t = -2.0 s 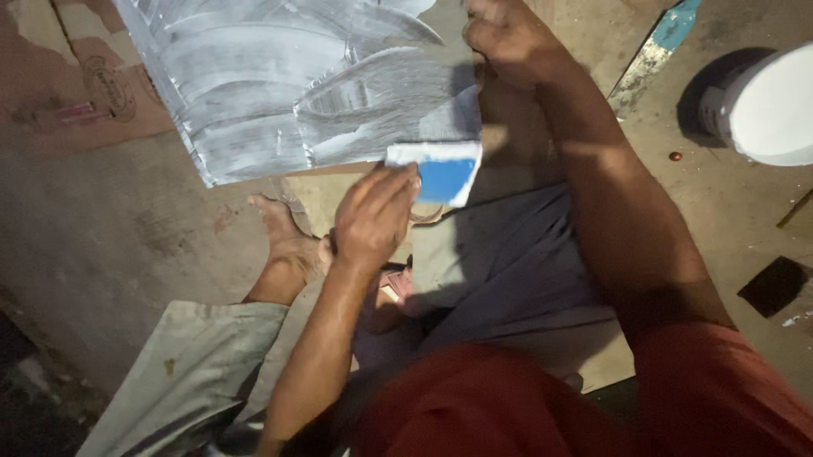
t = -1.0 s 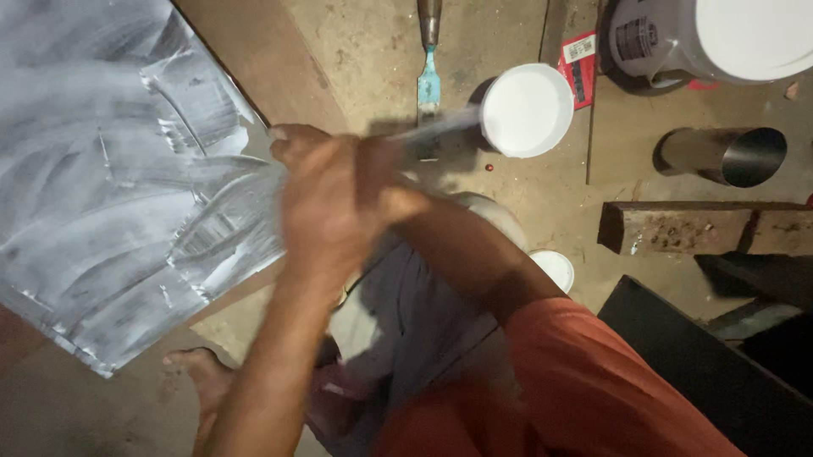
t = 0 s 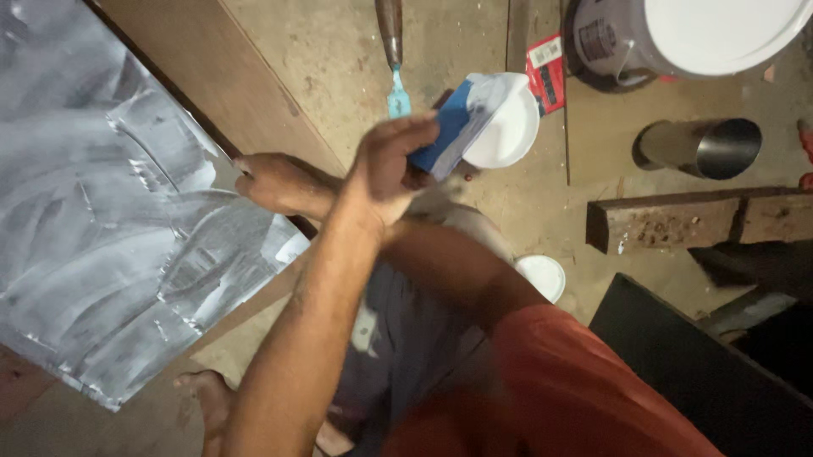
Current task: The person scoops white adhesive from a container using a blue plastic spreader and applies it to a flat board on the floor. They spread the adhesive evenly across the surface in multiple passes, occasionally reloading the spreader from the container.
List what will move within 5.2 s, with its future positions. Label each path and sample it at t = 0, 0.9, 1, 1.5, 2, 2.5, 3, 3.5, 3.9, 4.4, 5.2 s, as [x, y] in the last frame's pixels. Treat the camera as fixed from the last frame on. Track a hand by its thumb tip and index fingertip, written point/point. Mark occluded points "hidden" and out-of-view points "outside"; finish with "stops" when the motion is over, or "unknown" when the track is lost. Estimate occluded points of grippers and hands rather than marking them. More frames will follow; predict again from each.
blue plastic spreader: [467, 121] [183, 214] [175, 207] [248, 220] [221, 224] [164, 201] [235, 219] [165, 153] [186, 193] [217, 195] [285, 260]
grey adhesive-coated sheet: [102, 203] [81, 227] [80, 229] [78, 229] [73, 230] [74, 229] [74, 229] [72, 226] [72, 228] [76, 228] [81, 234]
left hand: [432, 134]/[445, 130] [168, 232]/[157, 219] [173, 230]/[159, 220] [250, 261]/[247, 250] [202, 244]/[198, 234] [163, 226]/[151, 219] [212, 253]/[211, 237] [155, 194]/[148, 178] [164, 224]/[159, 213] [196, 230]/[197, 214] [273, 285]/[273, 274]
right hand: [232, 183]/[233, 171] [258, 170]/[241, 176] [252, 167]/[238, 174] [254, 151]/[253, 168] [245, 156]/[239, 178] [243, 145]/[225, 166] [245, 125]/[219, 165] [246, 121]/[219, 159] [243, 121]/[215, 164] [250, 115]/[224, 157] [237, 160]/[226, 167]

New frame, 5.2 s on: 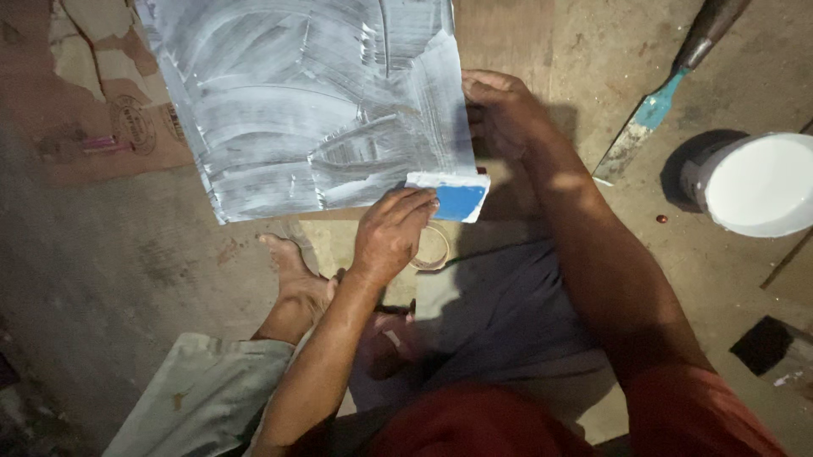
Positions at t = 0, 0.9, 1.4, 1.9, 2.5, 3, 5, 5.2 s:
blue plastic spreader: [451, 198] [416, 151] [330, 8] [358, 103] [384, 191] [294, 135] outside [396, 16]
grey adhesive-coated sheet: [305, 74] [309, 70] [309, 67] [315, 79] [318, 86] [321, 90] [317, 81] [316, 69]
left hand: [427, 213]/[434, 203] [385, 170]/[386, 157] [312, 34]/[308, 17] unknown
right hand: [467, 81]/[446, 81] [472, 74]/[450, 80] [477, 86]/[456, 82] [480, 93]/[468, 96] [480, 92]/[460, 100] [487, 93]/[473, 94] [487, 100]/[474, 97] [497, 79]/[482, 82]

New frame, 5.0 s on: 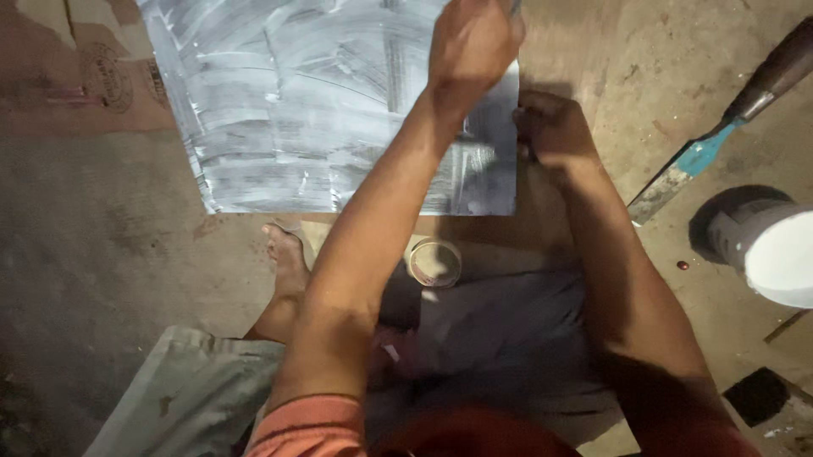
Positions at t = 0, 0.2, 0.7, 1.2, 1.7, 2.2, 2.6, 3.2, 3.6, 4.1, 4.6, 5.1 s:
blue plastic spreader: [514, 8] [438, 15] [169, 181] [189, 154] [399, 176] [252, 145] [184, 173] [191, 143] outside outside [304, 159] [315, 158]
grey adhesive-coated sheet: [337, 70] [336, 59] [357, 77] [367, 102] [352, 116] [353, 88] [329, 38] [355, 15] outside outside outside outside
left hand: [522, 12]/[510, 14] [415, 43]/[409, 42] [156, 188]/[167, 184] [193, 170]/[187, 171] [399, 199]/[396, 188] [250, 160]/[253, 165] [184, 181]/[173, 183] [183, 144]/[192, 151] outside outside [294, 171]/[301, 145] [303, 171]/[310, 149]
right hand: [518, 116]/[503, 110] [533, 96]/[515, 97] [537, 103]/[522, 106] [543, 106]/[534, 111] [528, 103]/[518, 111] [529, 99]/[520, 104] [517, 115]/[508, 104] [601, 66]/[585, 37] outside outside outside outside

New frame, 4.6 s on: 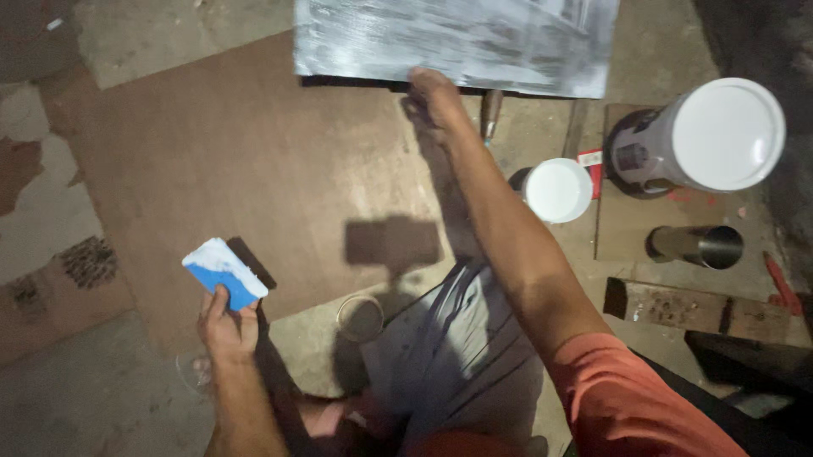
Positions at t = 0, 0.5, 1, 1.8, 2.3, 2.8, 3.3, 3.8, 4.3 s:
blue plastic spreader: [225, 273] [234, 269] [127, 301] [133, 321] [191, 272] [197, 299] [248, 243] [229, 175] [214, 198]
grey adhesive-coated sheet: [457, 25] [483, 14] [541, 83] stops
small white adhesive tub: [555, 190] [555, 190] [555, 190] [555, 190] [555, 190] [553, 175] [416, 168] [271, 162] [267, 145]
left hand: [219, 285]/[219, 264] [226, 282]/[227, 265] [130, 310]/[130, 308] [124, 334]/[134, 330] [188, 288]/[189, 276] [193, 313]/[199, 297] [237, 265]/[234, 258] [209, 193]/[208, 183] [193, 205]/[187, 199]
right hand: [408, 60]/[408, 67] outside/[356, 2] [388, 148]/[403, 118] [387, 205]/[410, 168] [542, 222]/[586, 201] [518, 185]/[583, 160] [446, 186]/[442, 128] [327, 173]/[282, 112] [322, 166]/[278, 96]

